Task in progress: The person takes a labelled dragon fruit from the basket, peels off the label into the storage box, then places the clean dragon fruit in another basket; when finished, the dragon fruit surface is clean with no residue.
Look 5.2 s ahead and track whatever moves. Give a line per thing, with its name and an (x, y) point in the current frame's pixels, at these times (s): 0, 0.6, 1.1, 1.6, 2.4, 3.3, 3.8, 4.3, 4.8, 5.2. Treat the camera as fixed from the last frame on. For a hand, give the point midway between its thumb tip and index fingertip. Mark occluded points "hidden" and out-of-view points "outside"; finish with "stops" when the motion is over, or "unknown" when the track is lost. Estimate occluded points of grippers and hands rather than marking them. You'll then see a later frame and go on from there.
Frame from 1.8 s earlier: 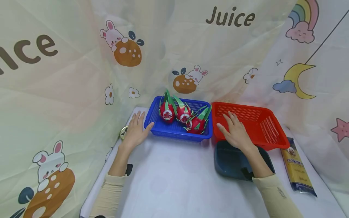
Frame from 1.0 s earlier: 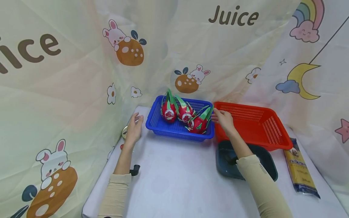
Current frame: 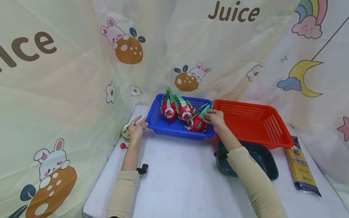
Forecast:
red dragon fruit: (198, 122) (198, 121) (197, 117) (193, 122) (188, 151) (190, 158) stops
round red-and-white fruit label: (191, 123) (191, 122) (191, 120) (189, 126) (186, 155) (186, 163) stops
left hand: (144, 119) (144, 119) (145, 120) (145, 120) (145, 120) (146, 122) (152, 131) (171, 137) (184, 140) (188, 141)
right hand: (208, 112) (209, 107) (210, 103) (206, 105) (199, 132) (197, 142) (202, 139) (199, 148) (195, 154) (195, 157)

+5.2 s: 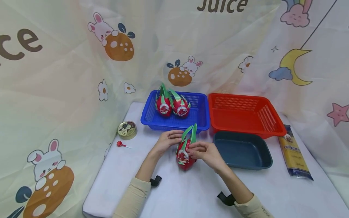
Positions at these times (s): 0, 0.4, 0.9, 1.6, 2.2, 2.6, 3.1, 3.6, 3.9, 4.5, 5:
round red-and-white fruit label: (183, 157) (186, 158) (189, 159) (189, 159) (197, 150) (209, 144) (222, 139) (223, 144) (222, 146) stops
right hand: (191, 151) (193, 152) (195, 153) (195, 153) (202, 145) (215, 137) (227, 131) (228, 138) (228, 140) (229, 144) (230, 139)

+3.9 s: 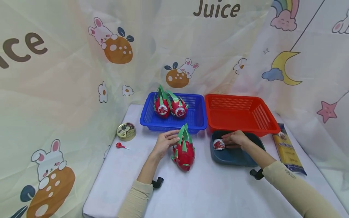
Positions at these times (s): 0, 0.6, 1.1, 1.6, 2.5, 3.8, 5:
red dragon fruit: (184, 154) (184, 155) (185, 155) (185, 154) (184, 155) (219, 116) (218, 106)
left hand: (181, 135) (181, 135) (181, 135) (181, 135) (181, 135) (207, 132) (212, 129)
right hand: (225, 139) (226, 142) (227, 137) (212, 132) (192, 138) (229, 98) (224, 94)

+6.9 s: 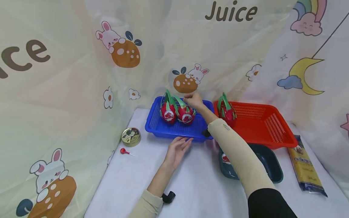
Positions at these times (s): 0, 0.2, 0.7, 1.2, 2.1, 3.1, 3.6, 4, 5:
red dragon fruit: (185, 113) (186, 113) (187, 114) (187, 115) (199, 131) (199, 162) stops
round red-and-white fruit label: (187, 118) (187, 118) (187, 122) (186, 123) (199, 140) (197, 171) (194, 170) (197, 171) (205, 170)
left hand: (185, 138) (184, 138) (184, 137) (183, 138) (181, 137) (184, 137) (188, 144) (193, 150) (198, 149)
right hand: (185, 98) (182, 99) (185, 102) (191, 100) (207, 110) (206, 143) (205, 142) (209, 146) (209, 165)

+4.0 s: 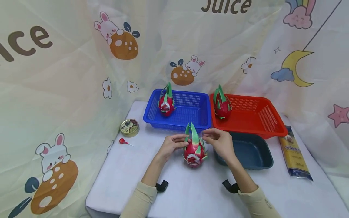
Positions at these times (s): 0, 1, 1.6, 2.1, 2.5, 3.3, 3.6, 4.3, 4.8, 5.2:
round red-and-white fruit label: (193, 159) (200, 158) (201, 158) (207, 147) (217, 143) (235, 146) (236, 147) (234, 149) stops
right hand: (204, 136) (205, 153) (205, 152) (212, 140) (222, 136) (240, 139) (243, 142) (243, 144) (230, 138) (206, 134)

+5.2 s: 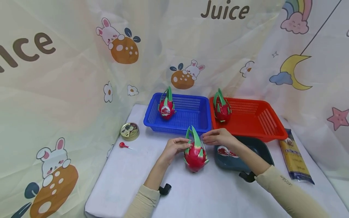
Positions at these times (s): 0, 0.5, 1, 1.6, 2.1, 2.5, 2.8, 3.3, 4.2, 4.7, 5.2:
red dragon fruit: (196, 156) (195, 156) (203, 147) (233, 118) (243, 109) (245, 110) (244, 113) (241, 113) (245, 113) (257, 114) (257, 114)
left hand: (191, 144) (192, 143) (191, 133) (205, 136) (216, 133) (215, 132) (214, 132) (214, 133) (211, 134) (196, 136) (179, 133)
right hand: (206, 138) (199, 136) (209, 130) (242, 99) (252, 93) (253, 95) (250, 99) (246, 99) (248, 97) (228, 92) (204, 91)

